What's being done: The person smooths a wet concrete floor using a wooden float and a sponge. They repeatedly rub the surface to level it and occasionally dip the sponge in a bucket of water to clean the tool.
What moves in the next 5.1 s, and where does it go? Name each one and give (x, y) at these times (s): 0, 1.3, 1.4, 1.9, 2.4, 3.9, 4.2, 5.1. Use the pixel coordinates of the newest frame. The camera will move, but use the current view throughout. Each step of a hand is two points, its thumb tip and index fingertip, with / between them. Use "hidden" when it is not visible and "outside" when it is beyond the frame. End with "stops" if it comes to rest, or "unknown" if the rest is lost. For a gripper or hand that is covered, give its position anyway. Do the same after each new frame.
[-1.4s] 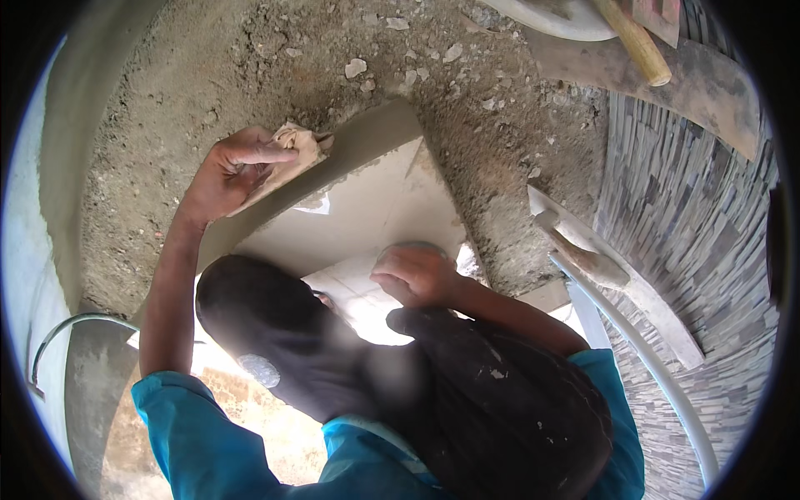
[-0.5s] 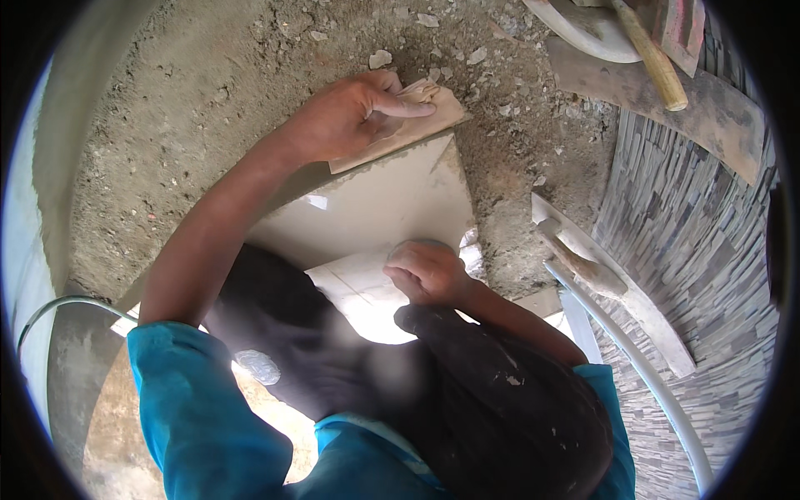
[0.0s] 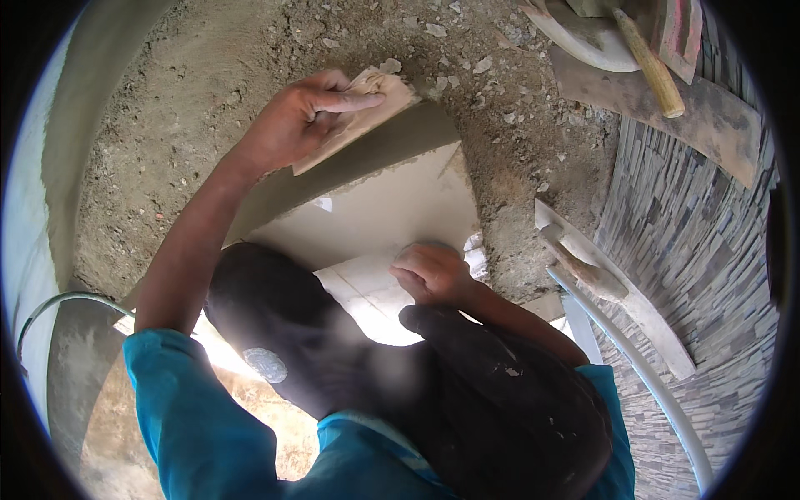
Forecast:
small wooden plastering float: (358, 117) (328, 132) (388, 120) (247, 179) (241, 206) (330, 156) (291, 191) (394, 119)
left hand: (332, 123)/(385, 104) (313, 130)/(346, 115) (367, 115)/(406, 102) (238, 191)/(256, 167) (240, 203)/(258, 193) (315, 158)/(354, 147) (268, 199)/(308, 191) (373, 120)/(411, 109)

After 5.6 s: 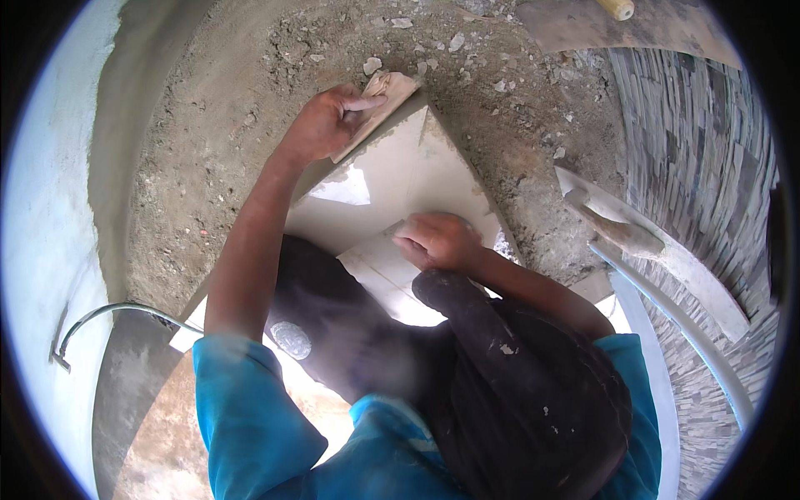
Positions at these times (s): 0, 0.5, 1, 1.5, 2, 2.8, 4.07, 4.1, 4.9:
small wooden plastering float: (375, 112) (266, 252) (563, 149) (434, 94) (427, 111) (445, 134) (542, 156) (540, 151) (290, 201)
left hand: (354, 122)/(387, 102) (254, 248)/(275, 227) (397, 227)/(396, 218) (233, 267)/(232, 266) (237, 258)/(234, 256) (235, 257)/(233, 254) (220, 322)/(216, 315) (218, 318)/(214, 310) (237, 286)/(221, 287)
right hand: (401, 240)/(404, 240) (385, 211)/(359, 191) (593, 133)/(564, 99) (431, 72)/(427, 67) (424, 86)/(412, 83) (441, 114)/(430, 110) (562, 149)/(524, 111) (558, 145)/(518, 103) (239, 202)/(244, 150)

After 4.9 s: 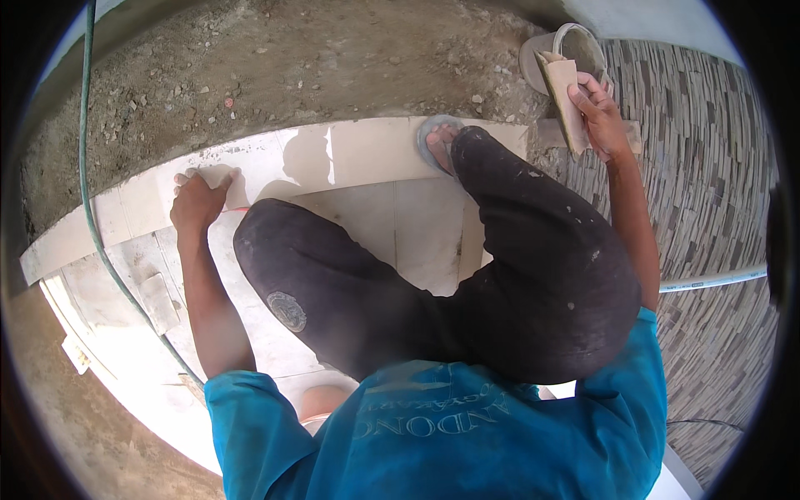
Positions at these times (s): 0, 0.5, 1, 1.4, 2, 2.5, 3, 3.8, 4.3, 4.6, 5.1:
small wooden plastering float: (565, 102) (451, 46) (473, 103) (395, 133) (381, 130) (322, 137) (304, 138) (219, 159) (196, 161) (180, 184) (147, 177)
left hand: (235, 175)/(190, 174) (359, 123)/(297, 113) (364, 126)/(312, 144) (214, 246)/(206, 284) (270, 438)/(273, 432) (306, 401)/(310, 402) (299, 367)/(303, 372) (151, 195)/(134, 201) (134, 201)/(122, 213) (135, 203)/(122, 217) (136, 194)/(123, 208)
right hand: (571, 88)/(563, 80) (447, 31)/(440, 33) (466, 92)/(461, 95) (387, 125)/(385, 127) (374, 126)/(371, 124) (314, 135)/(316, 132) (290, 134)/(295, 126) (203, 154)/(215, 150) (181, 153)/(192, 147) (164, 176)/(177, 172) (136, 170)/(145, 163)

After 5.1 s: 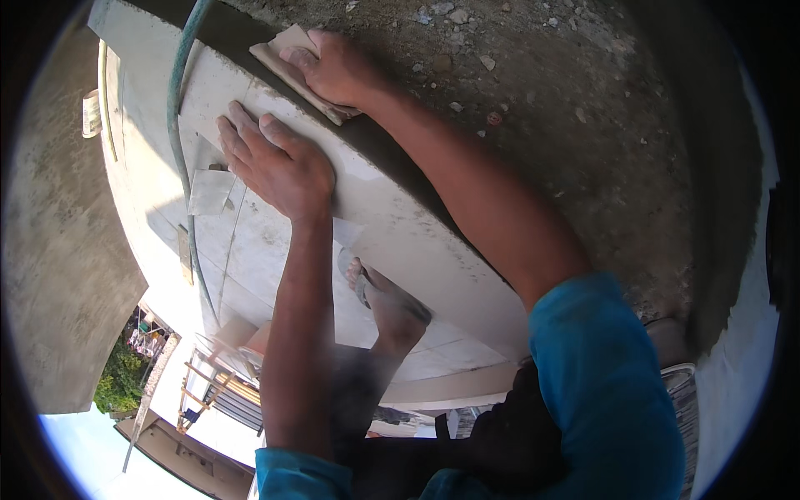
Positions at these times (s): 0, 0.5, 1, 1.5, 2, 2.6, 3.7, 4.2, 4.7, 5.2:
small wooden plastering float: (302, 75) (331, 85) (418, 162) (458, 211) (494, 251) (421, 182) (543, 285) (520, 268) (531, 291) (574, 339)
left hand: (269, 119)/(236, 106) (268, 123)/(236, 112) (262, 122)/(231, 112) (263, 122)/(231, 111) (254, 125)/(224, 115) (248, 119)/(221, 109) (228, 122)/(210, 114) (280, 163)/(245, 145) (301, 191)/(265, 170) (264, 321)/(253, 294)
right hand: (293, 58)/(315, 47) (317, 64)/(339, 56) (401, 133)/(402, 124) (445, 179)/(435, 174) (487, 232)/(475, 220) (427, 178)/(432, 174) (536, 270)/(526, 261) (527, 265)/(522, 249) (534, 292)/(528, 275) (573, 336)/(567, 318)

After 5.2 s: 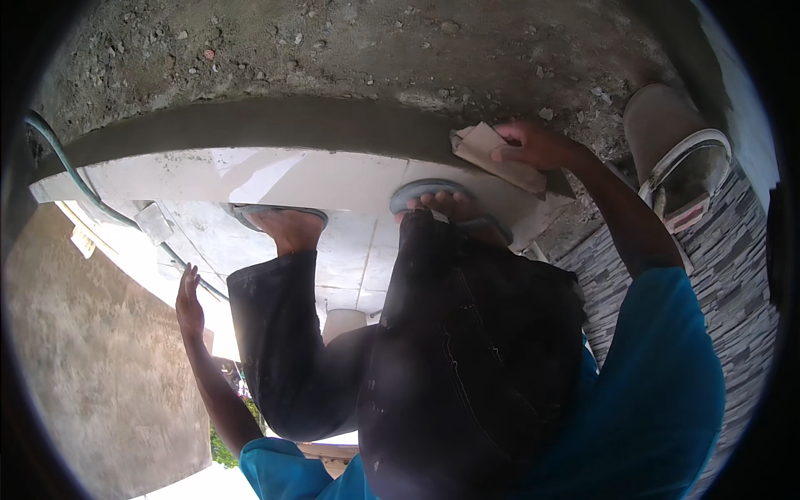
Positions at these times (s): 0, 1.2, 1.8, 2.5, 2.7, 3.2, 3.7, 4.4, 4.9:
small wooden plastering float: (498, 160) (347, 116) (450, 121) (609, 114) (608, 118) (602, 119) (595, 118) (584, 119) (631, 87)
left hand: (188, 273)/(189, 262) (215, 319)/(212, 305) (231, 324)/(216, 305) unknown
right hand: (485, 155)/(476, 139) (335, 115)/(333, 105) (436, 111)/(426, 106) (615, 110)/(594, 91) (612, 118)/(591, 100) (611, 116)/(588, 96) (607, 116)/(585, 99) (604, 114)/(584, 96) (642, 102)/(614, 78)

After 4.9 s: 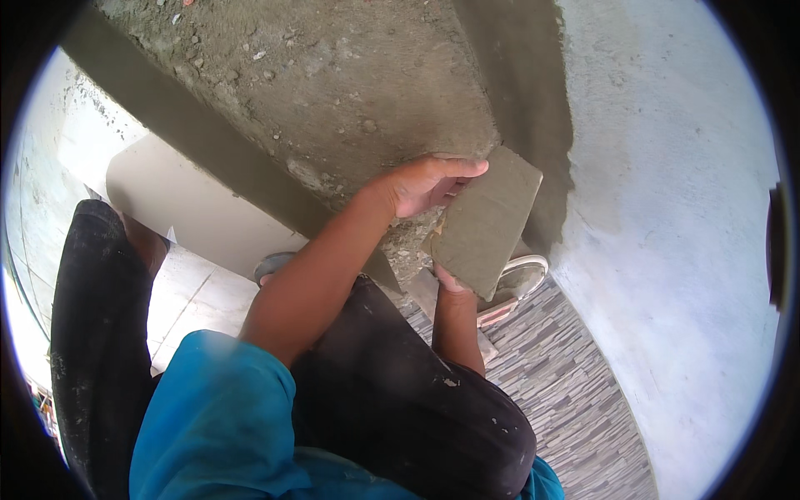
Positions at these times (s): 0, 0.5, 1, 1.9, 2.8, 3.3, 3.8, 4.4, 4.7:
small wooden plastering float: (489, 221) (468, 132) (529, 82) (496, 59) outside outside outside outside outside
left hand: (483, 166)/(494, 173) (456, 124)/(443, 94) (521, 83)/(513, 49) (498, 66)/(479, 27) (473, 8)/outside outside outside outside outside
right hand: (492, 232)/(479, 212) (534, 228)/(529, 217) unknown

